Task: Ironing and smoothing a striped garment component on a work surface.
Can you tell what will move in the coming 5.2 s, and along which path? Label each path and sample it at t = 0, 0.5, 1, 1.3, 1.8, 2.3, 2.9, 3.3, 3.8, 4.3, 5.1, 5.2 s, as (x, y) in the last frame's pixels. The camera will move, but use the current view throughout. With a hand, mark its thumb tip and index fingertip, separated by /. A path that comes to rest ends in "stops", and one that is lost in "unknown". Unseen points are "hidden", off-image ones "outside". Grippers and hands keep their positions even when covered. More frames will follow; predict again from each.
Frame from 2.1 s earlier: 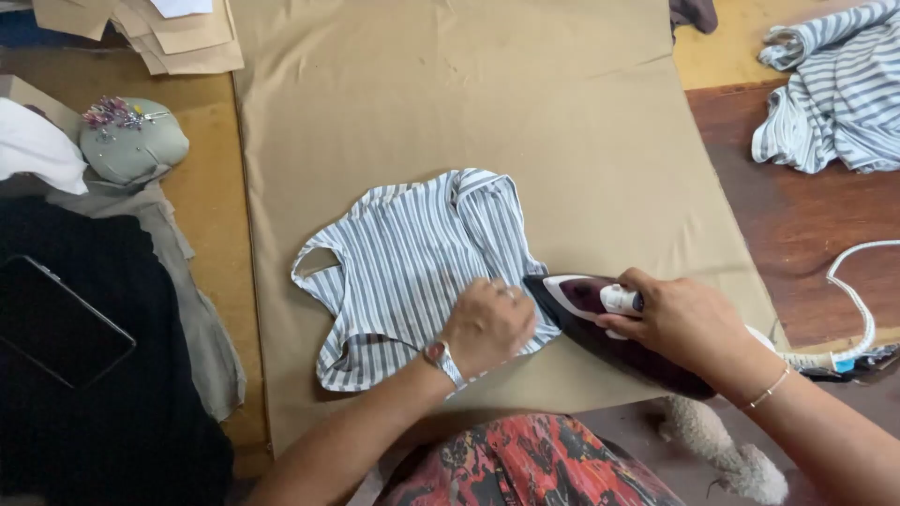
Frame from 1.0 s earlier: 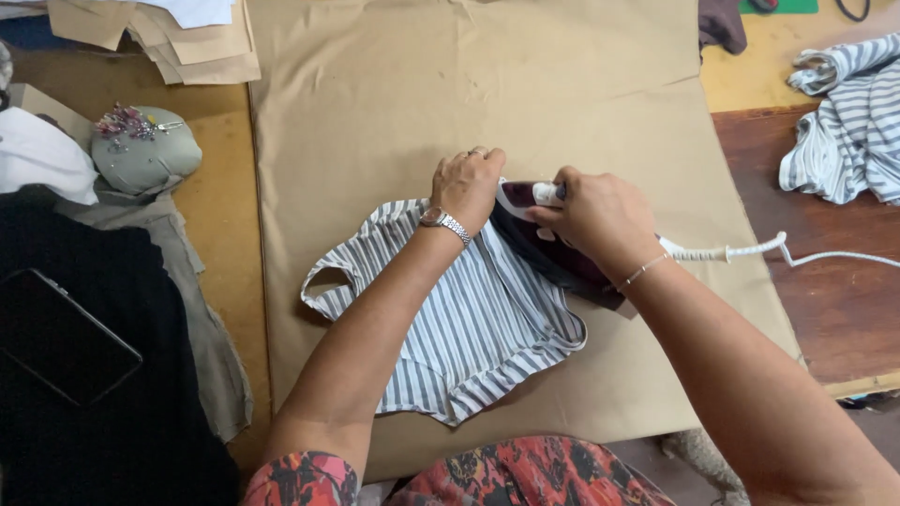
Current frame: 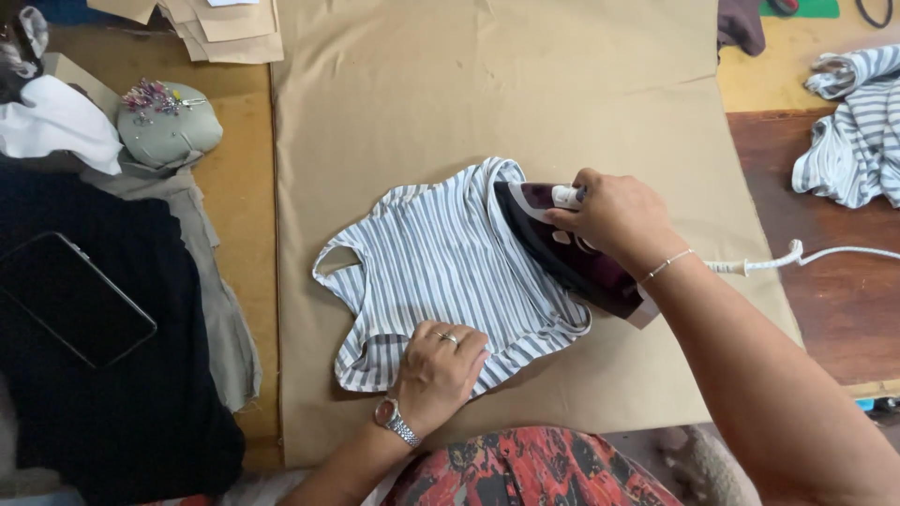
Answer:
gray and white striped tank top: (443, 278) (443, 276) (443, 277) (445, 280) (449, 286) (451, 282) (452, 289) (507, 203) (550, 213) (502, 75) (489, 235) (488, 234)
purple and white steam iron: (577, 246) (593, 272) (616, 298) (637, 313) (700, 328) (765, 128) (768, 182) stops
left hand: (488, 348)/(484, 345) (497, 360)/(495, 373) (509, 400)/(493, 374) (495, 364)/(501, 364) (474, 377)/(478, 392) (466, 292)/(479, 306) (486, 193)/(482, 199) (316, 66)/(310, 96) (237, 172)/(151, 118) outside (429, 364)/(404, 362) (450, 329)/(442, 329)
right hand: (546, 213)/(581, 199) (561, 241)/(597, 228) (586, 268)/(625, 260) (605, 290)/(642, 275) (672, 304)/(700, 273) (800, 148)/(818, 155) (537, 344)/(544, 304) (679, 189)/(683, 161) outside outside (625, 318)/(608, 308) (613, 279)/(598, 265)

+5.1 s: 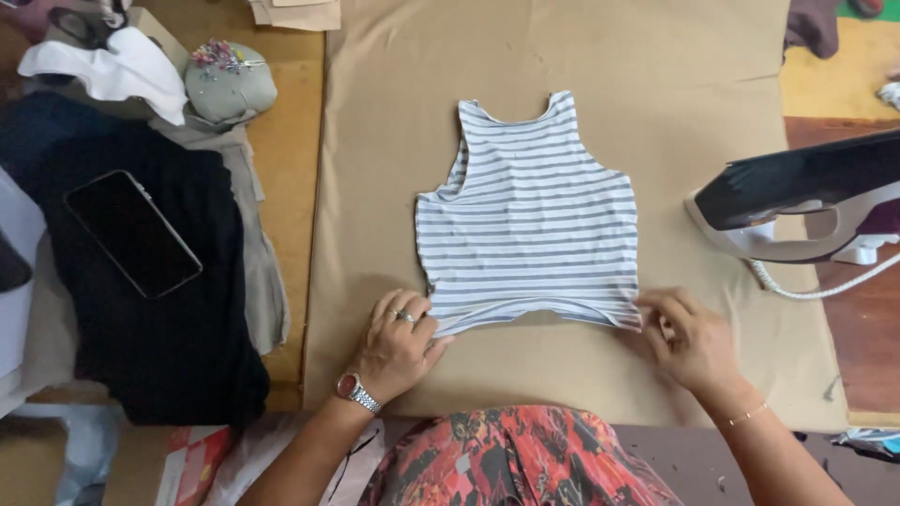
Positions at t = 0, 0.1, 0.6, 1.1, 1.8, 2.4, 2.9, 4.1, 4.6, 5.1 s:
left hand: (454, 334)/(431, 330) (477, 304)/(469, 303) (490, 321)/(435, 247) (592, 352)/(611, 283) (527, 313)/(526, 305) (524, 312)/(520, 311) (513, 334)/(525, 321) (534, 321)/(531, 317) (538, 330)/(537, 331) (541, 327)/(537, 334)
right hand: (653, 316)/(636, 305) (645, 277)/(632, 261) (575, 271)/(595, 227) (610, 204)/(623, 196) (581, 318)/(581, 299) (567, 328)/(573, 311) (577, 337)/(577, 323) (582, 326)/(581, 314) (575, 331)/(577, 319) (600, 332)/(601, 324)

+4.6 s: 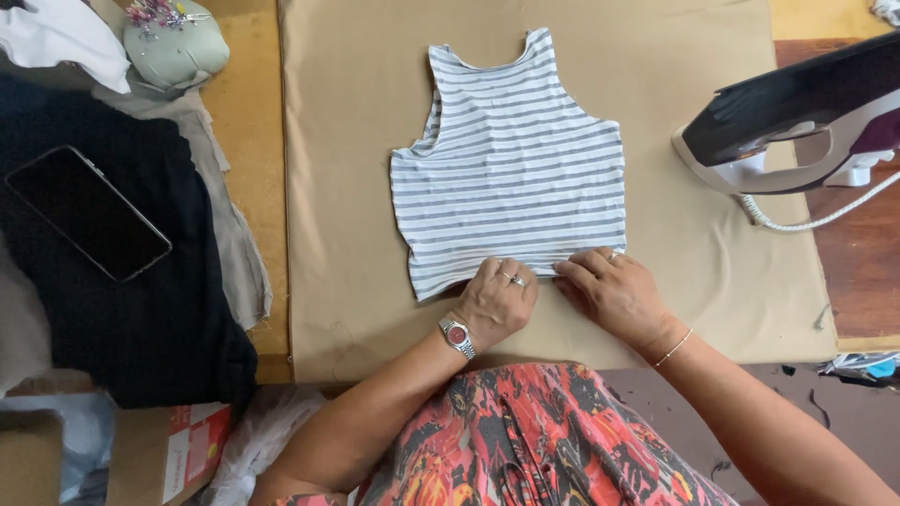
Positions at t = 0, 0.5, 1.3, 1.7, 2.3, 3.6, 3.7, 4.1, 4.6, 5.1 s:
purple and white steam iron: (796, 121) (796, 121) (811, 113) (694, 286) (768, 309) (649, 275) (630, 274) (584, 270) (458, 273) (481, 272)
left hand: (524, 282)/(524, 283) (527, 279)/(524, 287) (521, 291)/(550, 279) (501, 297)/(511, 294) (432, 311)/(436, 300) (419, 288)/(424, 280) (410, 294)/(417, 282) (402, 294)/(406, 301) (383, 299)/(384, 297) (405, 167)/(389, 147)
right hand: (563, 281)/(564, 269) (589, 281)/(589, 272) (788, 146)/(809, 142) (678, 272)/(728, 268) (774, 255)/(800, 311) (637, 284)/(677, 270) (616, 286)/(653, 270) (559, 287)/(600, 269) (428, 285)/(457, 261) (449, 288)/(486, 260)

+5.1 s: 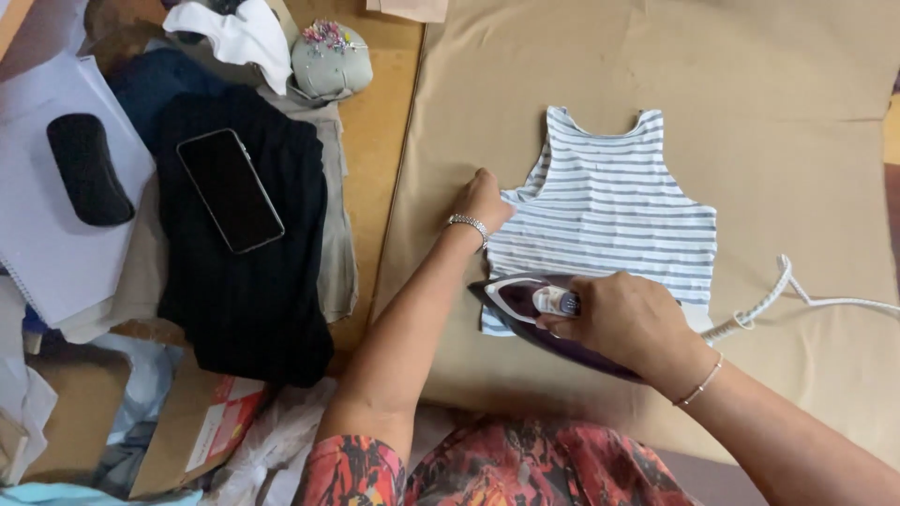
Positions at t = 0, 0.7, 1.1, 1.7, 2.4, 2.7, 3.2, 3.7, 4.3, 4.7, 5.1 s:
gray and white striped tank top: (602, 232) (600, 222) (600, 235) (597, 233) (590, 238) (571, 249) (585, 264) (585, 259) (587, 237) stops
purple and white steam iron: (574, 320) (570, 270) (586, 267) (583, 226) (597, 242) (681, 339) (723, 313) (684, 194) (704, 265) (731, 291) (743, 295)
left hand: (503, 207)/(490, 187) (534, 146)/(521, 151) (559, 112)/(556, 110) (557, 96)/(560, 87) (562, 102)/(563, 94) (580, 108)/(577, 90) (649, 125)/(653, 124) (645, 95)/(656, 88) (580, 353)/(601, 314) (557, 359)/(586, 325) (518, 337)/(545, 334)
right hand: (542, 328)/(579, 310) (539, 257)/(569, 246) (559, 260)/(588, 248) (557, 203)/(584, 200) (570, 212)/(599, 216) (661, 306)/(698, 322) (735, 260)/(764, 293) (687, 132)/(715, 161) (698, 205)/(736, 236) (738, 235)/(767, 270) (749, 242)/(789, 281)

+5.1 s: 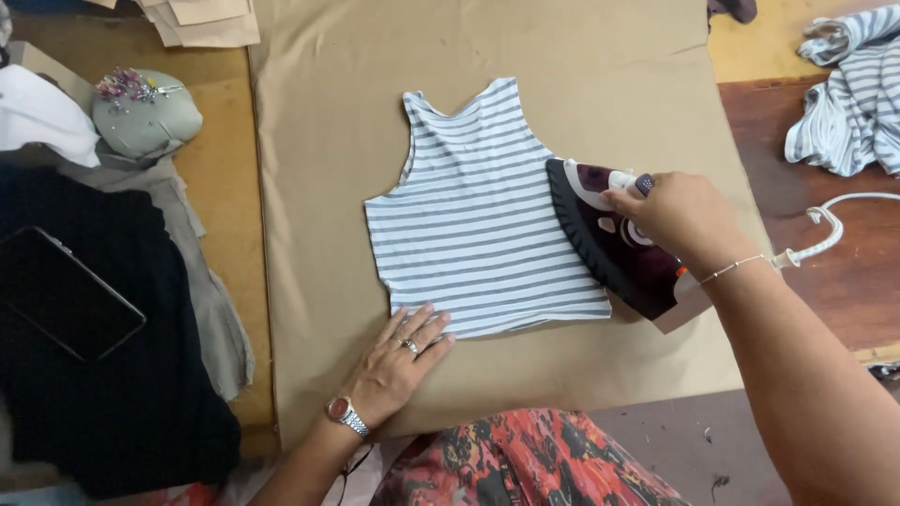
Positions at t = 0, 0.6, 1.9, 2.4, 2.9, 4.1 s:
gray and white striped tank top: (481, 222) (481, 214) (480, 262) stops
purple and white steam iron: (626, 239) (705, 203) (705, 203) (705, 203) (705, 203) (644, 348)
left hand: (426, 349)/(452, 337) (401, 316)/(410, 308) (572, 178)/(568, 176) (575, 271)/(575, 238) (595, 303)/(588, 240) (474, 239)/(469, 240)
right hand: (610, 192)/(654, 218) (523, 340)/(527, 287) (590, 298)/(609, 266) (574, 266)/(595, 247) (667, 201)/(686, 167) (625, 312)/(670, 311)

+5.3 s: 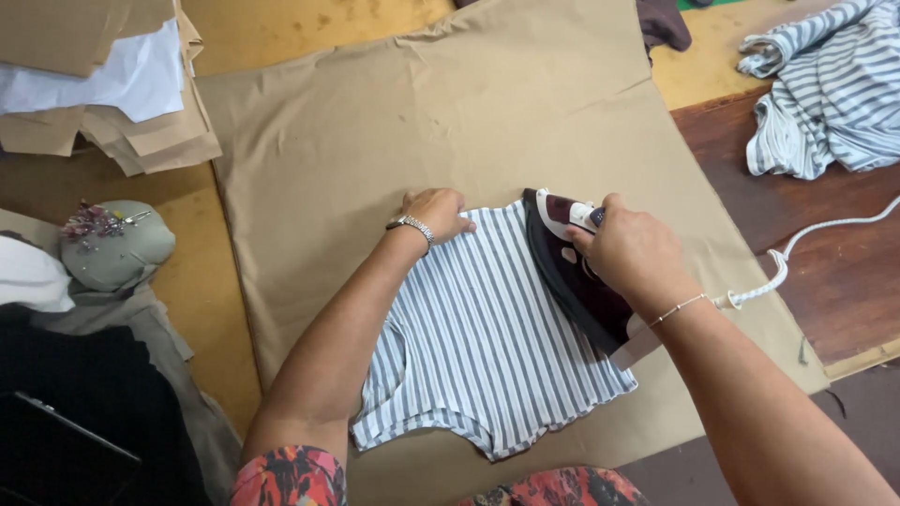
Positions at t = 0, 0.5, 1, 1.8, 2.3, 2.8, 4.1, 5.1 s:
gray and white striped tank top: (478, 330) (480, 331) (486, 339) (473, 356) (484, 345) (470, 354) (474, 338) (478, 348)
purple and white steam iron: (588, 274) (592, 278) (554, 258) (403, 307) (492, 328) (505, 358) (556, 369) (592, 379)
left hand: (469, 229)/(458, 224) (451, 232)/(438, 222) (396, 281)/(387, 258) (335, 370)/(322, 367) (388, 426)/(366, 441) (350, 440)/(335, 441) (347, 437)/(337, 435) (537, 498)/(522, 504)
right hand: (571, 232)/(610, 227) (574, 244)/(614, 233) (526, 259)/(549, 227) (371, 327)/(380, 282) (459, 349)/(484, 307) (490, 394)/(460, 343) (548, 418)/(537, 364) (592, 428)/(586, 383)

